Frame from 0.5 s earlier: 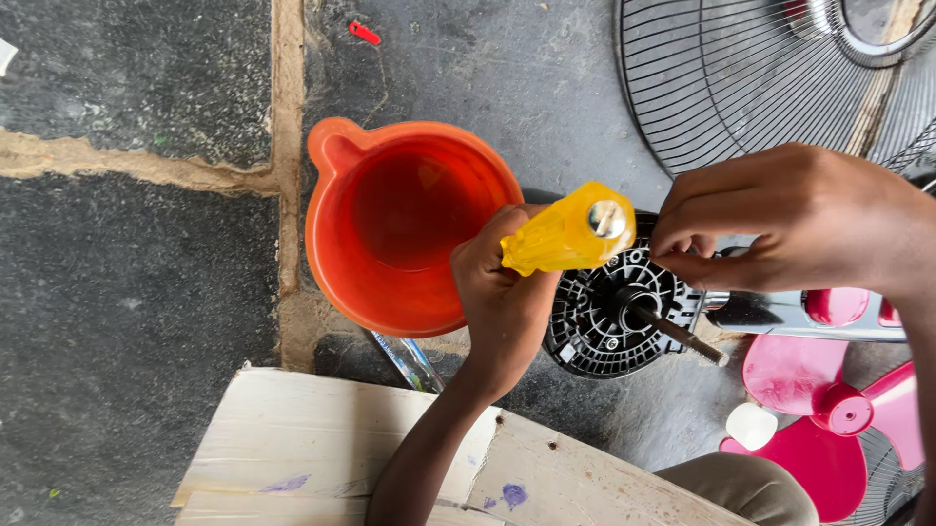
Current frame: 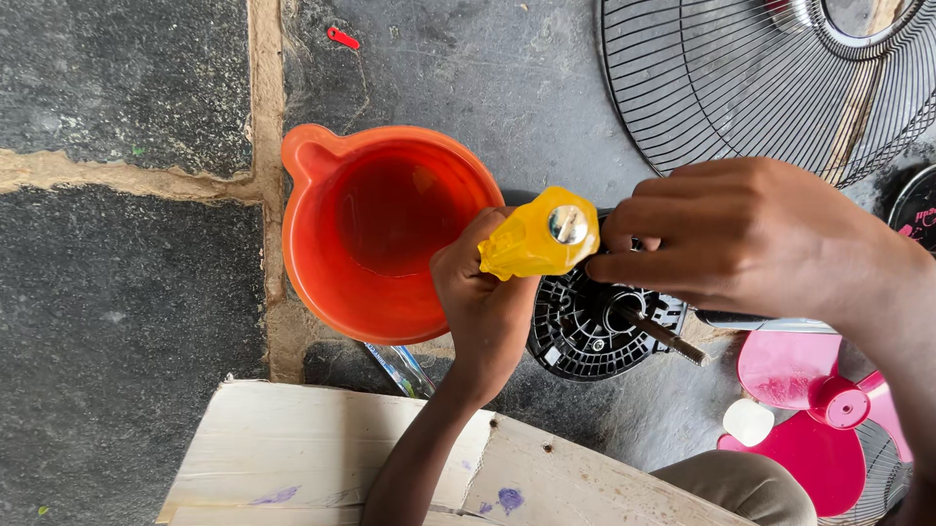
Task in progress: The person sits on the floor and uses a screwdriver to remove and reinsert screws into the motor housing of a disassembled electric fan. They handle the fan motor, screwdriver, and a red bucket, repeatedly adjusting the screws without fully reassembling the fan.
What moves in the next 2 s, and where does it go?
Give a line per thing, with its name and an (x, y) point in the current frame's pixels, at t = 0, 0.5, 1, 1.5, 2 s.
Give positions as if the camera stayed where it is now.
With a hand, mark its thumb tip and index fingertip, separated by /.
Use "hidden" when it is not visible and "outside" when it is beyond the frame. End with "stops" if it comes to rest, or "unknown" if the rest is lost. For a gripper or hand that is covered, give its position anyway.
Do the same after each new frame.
right hand: (648, 273)/(605, 264) (650, 270)/(606, 255) (656, 279)/(604, 260) (653, 265)/(604, 244) (645, 248)/(630, 237)

